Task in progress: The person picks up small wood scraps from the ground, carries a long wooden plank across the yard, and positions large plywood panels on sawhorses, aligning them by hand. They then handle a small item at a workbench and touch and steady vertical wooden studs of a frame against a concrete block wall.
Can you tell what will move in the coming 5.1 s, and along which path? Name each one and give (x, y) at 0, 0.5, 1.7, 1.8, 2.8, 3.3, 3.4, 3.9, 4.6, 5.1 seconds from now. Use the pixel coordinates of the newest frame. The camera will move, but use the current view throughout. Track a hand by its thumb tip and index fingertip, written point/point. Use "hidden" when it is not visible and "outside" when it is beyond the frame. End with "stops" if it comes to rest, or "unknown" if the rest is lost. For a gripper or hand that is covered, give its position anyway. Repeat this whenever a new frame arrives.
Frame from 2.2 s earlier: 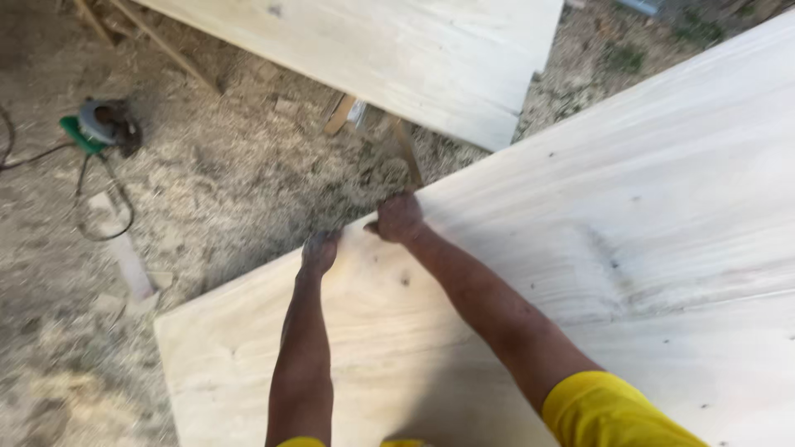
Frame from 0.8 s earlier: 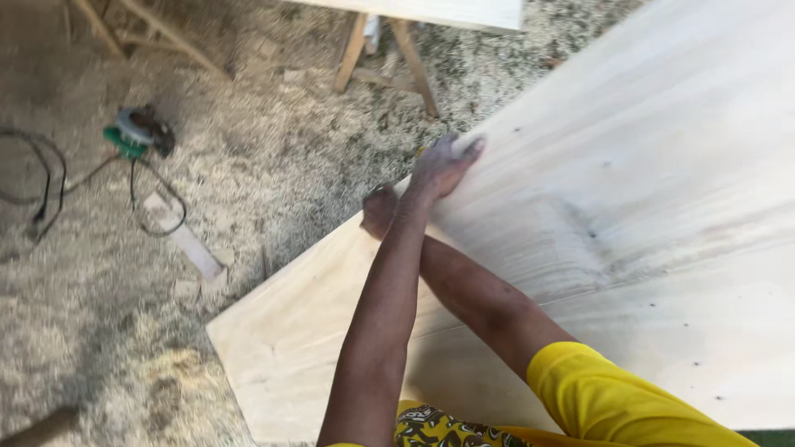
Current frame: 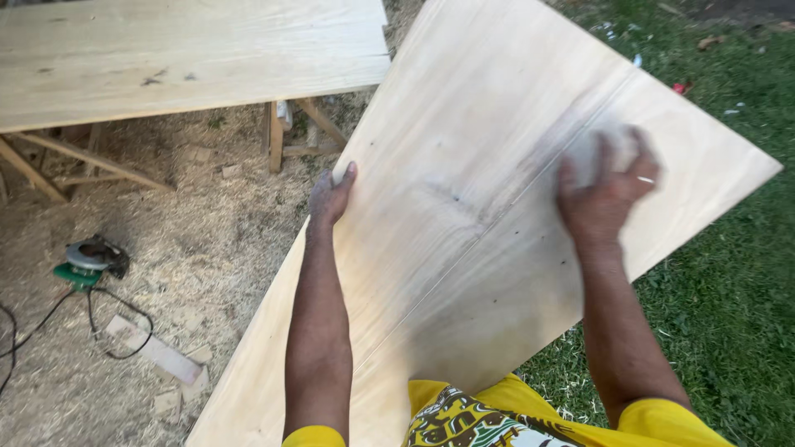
large pale wooden panel with center seam: (472, 236) (500, 238) outside outside (743, 389) outside outside outside hidden hidden
left hand: (357, 163)/(330, 168) (370, 175)/(334, 177) outside outside (670, 409)/outside unknown
right hand: (568, 166)/(600, 145) (722, 210)/(663, 184) (725, 257)/(669, 275) outside/(745, 260) (664, 378)/outside unknown

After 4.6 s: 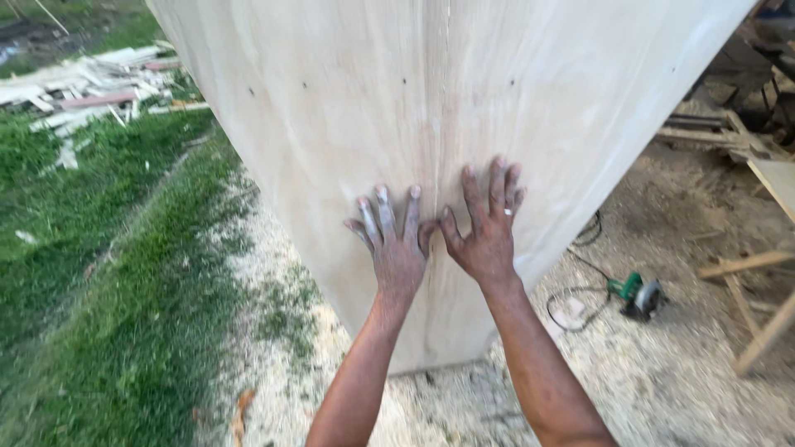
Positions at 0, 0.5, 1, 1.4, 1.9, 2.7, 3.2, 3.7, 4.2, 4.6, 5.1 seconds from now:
large pale wooden panel with center seam: (435, 137) (414, 117) (409, 104) (410, 104) (410, 87) (413, 116) (408, 116) (403, 112) (404, 135) (407, 150) (408, 193)
left hand: (434, 225)/(414, 194) (333, 166)/(285, 173) (319, 146)/(313, 154) (314, 149)/(317, 166) (305, 112)/(318, 137) (327, 102)/(330, 117) (333, 101)/(328, 109) (357, 116)/(321, 112) (410, 165)/(399, 121) (401, 225)/(397, 184) (408, 273)/(403, 240)
right hand: (446, 217)/(469, 172) (485, 154)/(555, 120) (510, 131)/(529, 129) (515, 137)/(529, 134) (517, 131)/(532, 130) (491, 126)/(519, 133) (485, 127)/(521, 137) (463, 128)/(506, 128) (419, 160)/(422, 126) (427, 222)/(431, 189) (420, 258)/(443, 235)

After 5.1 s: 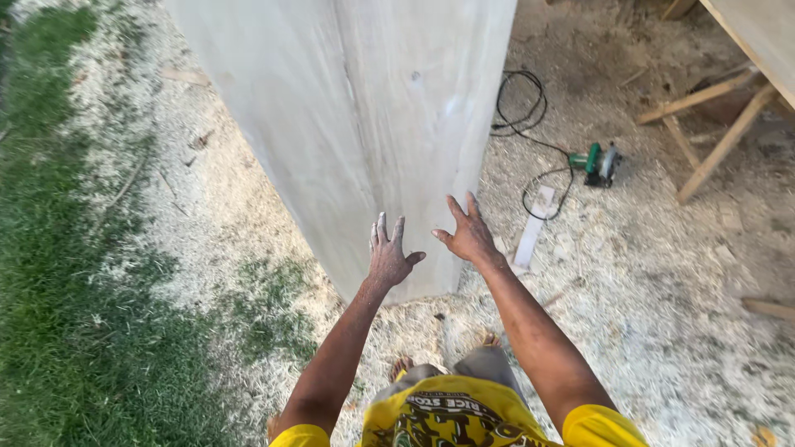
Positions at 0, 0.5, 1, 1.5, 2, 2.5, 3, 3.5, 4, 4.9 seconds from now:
left hand: (426, 255)/(401, 215) (534, 262)/(518, 224) (618, 245)/(598, 213) (609, 156)/(590, 139) (576, 92)/(554, 84) (562, 37)/(540, 35) (525, 27)/(503, 29) (490, 2)/(468, 4) (513, 12)/(492, 19) (489, 15)/(485, 28)
right hand: (435, 233)/(451, 192) (546, 252)/(551, 218) (640, 229)/(641, 200) (626, 141)/(621, 121) (588, 78)/(577, 67) (577, 17)/(562, 11) (536, 9)/(520, 5) outside outside outside

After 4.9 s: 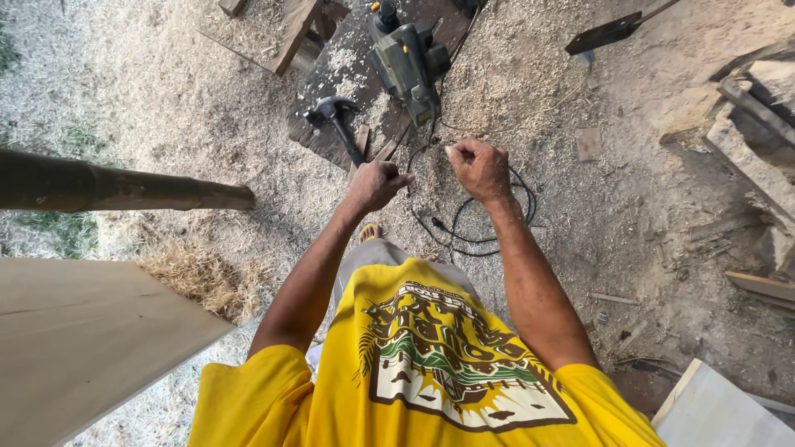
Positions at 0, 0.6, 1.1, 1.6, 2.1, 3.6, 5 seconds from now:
black extension socket on brown cord: (602, 34) (602, 34) (602, 34) (602, 34) (594, 69) (716, 92) outside
white power plug with cord: (588, 57) (588, 57) hidden hidden hidden hidden outside
left hand: (407, 178)/(394, 184) (461, 166)/(453, 162) (447, 105)/(433, 95) (539, 58)/(525, 38) (611, 83)/(596, 67) (755, 96)/(729, 93) outside
right hand: (454, 150)/(455, 152) (507, 152)/(506, 147) (498, 113)/(497, 109) (558, 97)/(572, 97) (557, 110)/(550, 129) (695, 137)/(675, 153) outside

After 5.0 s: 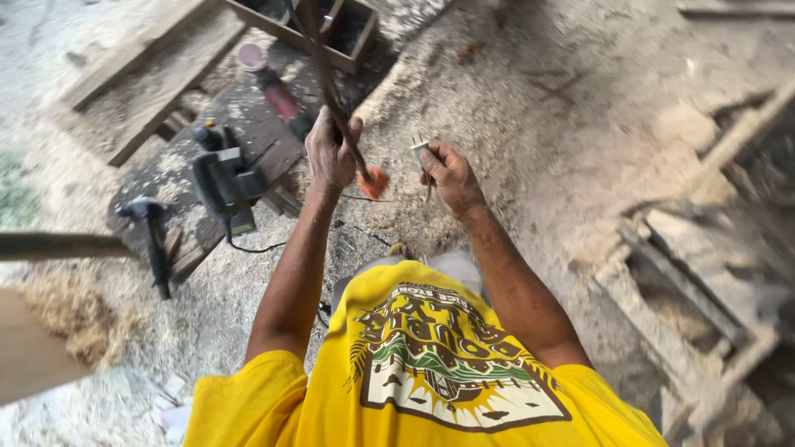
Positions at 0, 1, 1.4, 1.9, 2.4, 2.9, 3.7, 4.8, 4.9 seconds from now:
black extension socket on brown cord: (338, 130) (352, 256) (352, 256) (352, 256) (352, 256) (352, 256) (352, 256) hidden hidden
white power plug with cord: (420, 151) (347, 63) (283, 64) (256, 88) (256, 74) (231, 2) hidden hidden hidden
left hand: (356, 118)/(344, 109) (366, 92)/(358, 93) (313, 66)/(323, 76) (281, 77)/(293, 85) (272, 60)/(281, 65) (258, 45)/(254, 68) (407, 201)/(407, 208) (553, 376)/(548, 370) (562, 414)/(554, 405)
right hand: (425, 155)/(420, 158) (348, 62)/(346, 66) (294, 42)/(297, 48) (276, 64)/(281, 67) (293, 61)/(293, 72) (261, 42)/(264, 44) (397, 193)/(394, 195) (555, 385)/(547, 381) (555, 420)/(547, 415)

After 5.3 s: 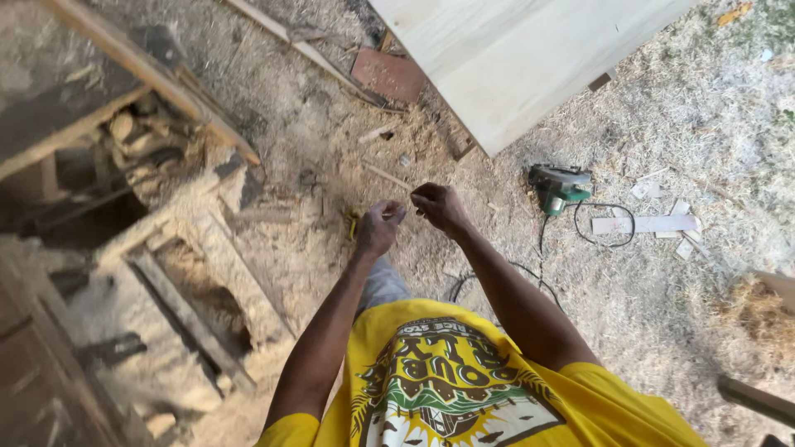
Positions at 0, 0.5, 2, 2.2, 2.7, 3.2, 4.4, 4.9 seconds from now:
left hand: (404, 206)/(398, 203) (352, 64)/(345, 63) outside outside outside outside outside outside
right hand: (414, 194)/(414, 194) (384, 67)/(386, 71) outside outside outside outside outside outside

